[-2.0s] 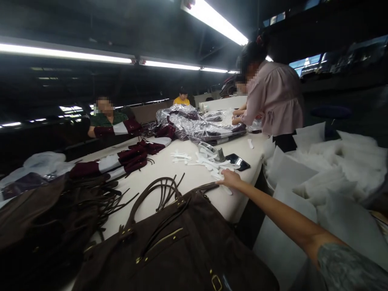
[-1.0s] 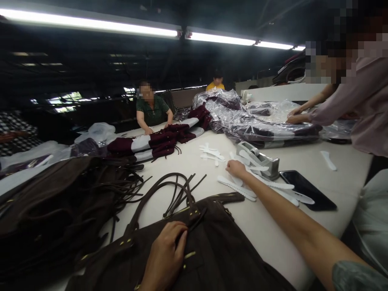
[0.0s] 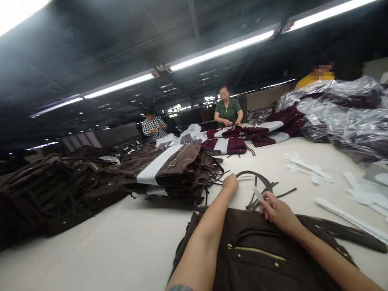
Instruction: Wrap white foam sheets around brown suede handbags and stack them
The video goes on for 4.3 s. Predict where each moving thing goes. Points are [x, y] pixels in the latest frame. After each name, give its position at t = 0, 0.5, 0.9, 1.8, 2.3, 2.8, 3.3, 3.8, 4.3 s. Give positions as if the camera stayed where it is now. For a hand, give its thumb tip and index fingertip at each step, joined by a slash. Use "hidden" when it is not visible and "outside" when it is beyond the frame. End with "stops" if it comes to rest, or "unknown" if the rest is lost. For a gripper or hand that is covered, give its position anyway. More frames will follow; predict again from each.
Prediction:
brown suede handbag: [258, 263] [257, 280] [259, 283] [261, 283] [261, 274] [262, 278] [258, 272] stops
small white foam tie strip: [259, 196] [256, 188] [265, 179] [262, 189] [257, 181] [264, 182] [270, 187] [275, 191] [273, 191]
left hand: [240, 178]/[237, 176] [246, 172]/[247, 160] [263, 206]/[258, 193] [256, 180]/[259, 177] [251, 183]/[259, 178] [256, 191]/[268, 182] [262, 193]/[273, 184] [264, 195]/[272, 190] [266, 198]/[271, 194]
right hand: [260, 202]/[262, 206] [253, 183]/[254, 185] [267, 192]/[261, 189] [265, 199]/[257, 185] [260, 182]/[255, 187] [270, 182]/[269, 190] [273, 190]/[266, 173] [282, 189]/[275, 189] [281, 191]/[275, 184]

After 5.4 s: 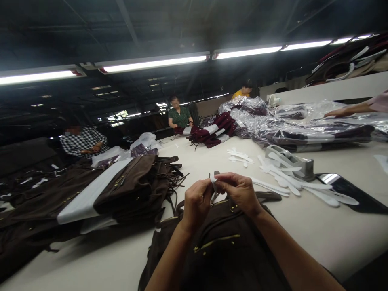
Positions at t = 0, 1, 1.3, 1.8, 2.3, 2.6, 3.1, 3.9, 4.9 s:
brown suede handbag: [218, 255] [219, 265] [218, 263] [222, 273] outside outside outside outside outside
small white foam tie strip: [215, 179] [214, 179] [211, 182] [207, 187] [200, 185] [208, 176] [207, 176] [192, 160] [214, 168]
left hand: [212, 186]/[218, 182] [204, 179]/[206, 180] [211, 182]/[212, 187] [209, 182]/[208, 183] [204, 182]/[199, 183] [204, 183]/[205, 173] [211, 184]/[216, 190] [189, 175]/[189, 166] [175, 245]/[166, 225]
right hand: [216, 183]/[215, 178] [216, 185]/[218, 186] [214, 188]/[212, 190] [211, 186]/[207, 190] [208, 190]/[205, 195] [210, 160]/[212, 163] [199, 163]/[207, 167] [223, 169]/[224, 163] [249, 200]/[243, 195]

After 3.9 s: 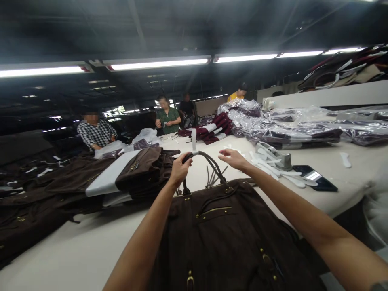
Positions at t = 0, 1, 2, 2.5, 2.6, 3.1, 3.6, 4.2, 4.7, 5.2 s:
brown suede handbag: [221, 241] [225, 246] [233, 246] [224, 210] [223, 214] [225, 217] [220, 202] [224, 214] [223, 220] [229, 217]
small white foam tie strip: [195, 150] [211, 155] stops
left hand: [193, 159]/[193, 153] [180, 212]/[172, 200] [174, 262]/[169, 246] [174, 224]/[169, 213] [174, 230]/[169, 220] [174, 243]/[167, 244] [161, 209]/[154, 216] [206, 246]/[201, 226] [199, 277]/[193, 250] unknown
right hand: [219, 156]/[220, 153] [238, 184]/[234, 181] [275, 212]/[276, 214] [258, 184]/[261, 185] [262, 187]/[263, 190] [296, 207]/[293, 210] [274, 179]/[278, 181] [276, 237]/[262, 219] [274, 258]/[274, 232] [273, 223]/[272, 216]

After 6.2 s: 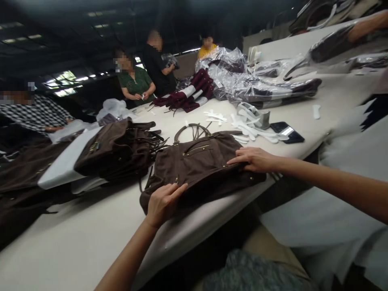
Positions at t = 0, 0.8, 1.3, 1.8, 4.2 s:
left hand: [180, 190]/[188, 183] [163, 214]/[185, 190] [173, 197]/[185, 182] [168, 209]/[183, 190] [204, 180]/[202, 168]
right hand: [241, 165]/[229, 162] [249, 189]/[237, 180] [259, 148]/[242, 147] [261, 152]/[243, 147] [250, 142]/[251, 147]

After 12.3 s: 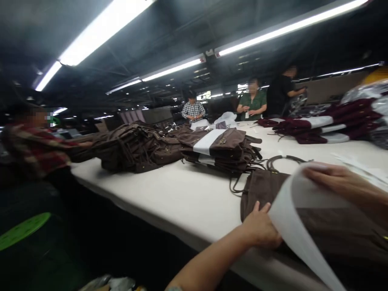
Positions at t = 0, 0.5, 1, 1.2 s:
long white foam sheet: [294, 222] [315, 244] [347, 278] [320, 230]
left hand: [290, 233]/[294, 219] [296, 235]/[279, 208] [365, 220]/[341, 200] [329, 200]/[313, 194]

